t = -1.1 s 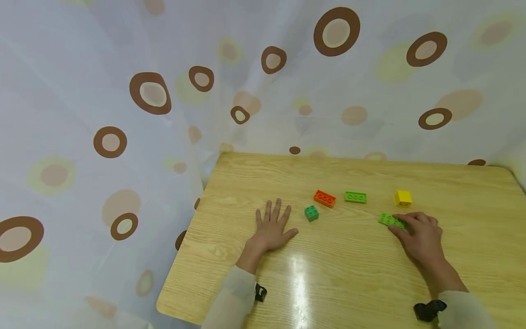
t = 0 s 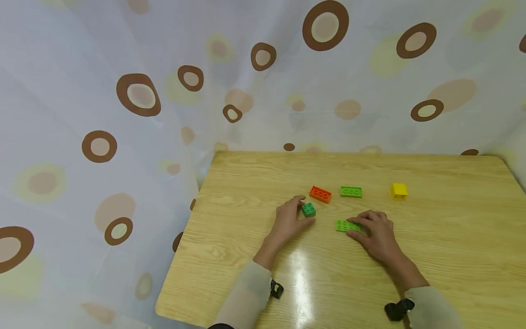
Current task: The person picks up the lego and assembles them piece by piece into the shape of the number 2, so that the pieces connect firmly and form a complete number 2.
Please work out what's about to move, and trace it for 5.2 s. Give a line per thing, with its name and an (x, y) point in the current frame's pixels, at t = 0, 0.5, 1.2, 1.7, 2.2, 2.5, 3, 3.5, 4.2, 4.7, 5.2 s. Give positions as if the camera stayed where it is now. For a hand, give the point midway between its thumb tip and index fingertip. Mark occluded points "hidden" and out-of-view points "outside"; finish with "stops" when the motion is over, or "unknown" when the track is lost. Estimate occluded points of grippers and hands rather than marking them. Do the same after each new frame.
dark green square lego brick: (308, 209) (332, 216) (344, 222) stops
orange rectangular lego brick: (321, 194) (321, 194) (321, 194) (321, 194) (321, 194) (321, 194) (321, 194) (321, 194) (321, 198) (315, 200) (338, 202)
left hand: (315, 206) (338, 215) (350, 221) (349, 221) (349, 222) (346, 223) (337, 213) (317, 186) (320, 195) (318, 188) (341, 188)

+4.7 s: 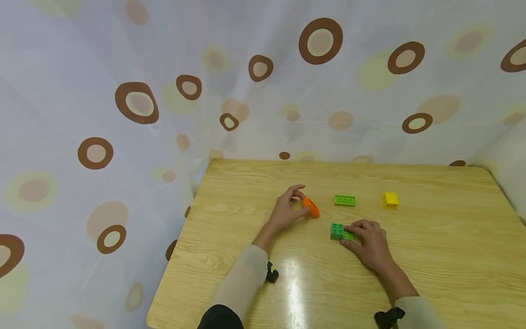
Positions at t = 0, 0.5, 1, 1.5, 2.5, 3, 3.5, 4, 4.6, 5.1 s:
orange rectangular lego brick: (311, 207) (333, 210) (339, 218) (339, 220) (344, 223) (346, 227) stops
left hand: (313, 196) (335, 196) (345, 206) (343, 217) (342, 222) (342, 221) (343, 224) (343, 223) (343, 223) (340, 217)

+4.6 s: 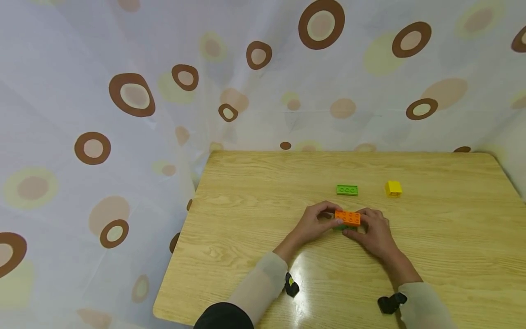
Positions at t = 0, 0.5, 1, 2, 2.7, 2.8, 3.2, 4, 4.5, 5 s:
yellow square lego brick: (394, 188) (394, 188) (394, 188) (394, 189) (377, 197) (369, 200) (353, 207) (352, 213) stops
right hand: (349, 223) (353, 218) (398, 187) (391, 186) (376, 194) (369, 197) (355, 205) (353, 211) stops

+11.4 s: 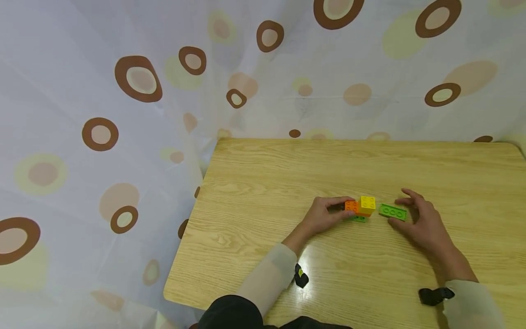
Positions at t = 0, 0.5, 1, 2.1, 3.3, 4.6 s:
light green flat lego plate: (393, 212) (394, 211) (401, 209) (404, 211) (392, 201) (363, 199)
right hand: (396, 201) (397, 202) (403, 199) (402, 199) (395, 195) (366, 194)

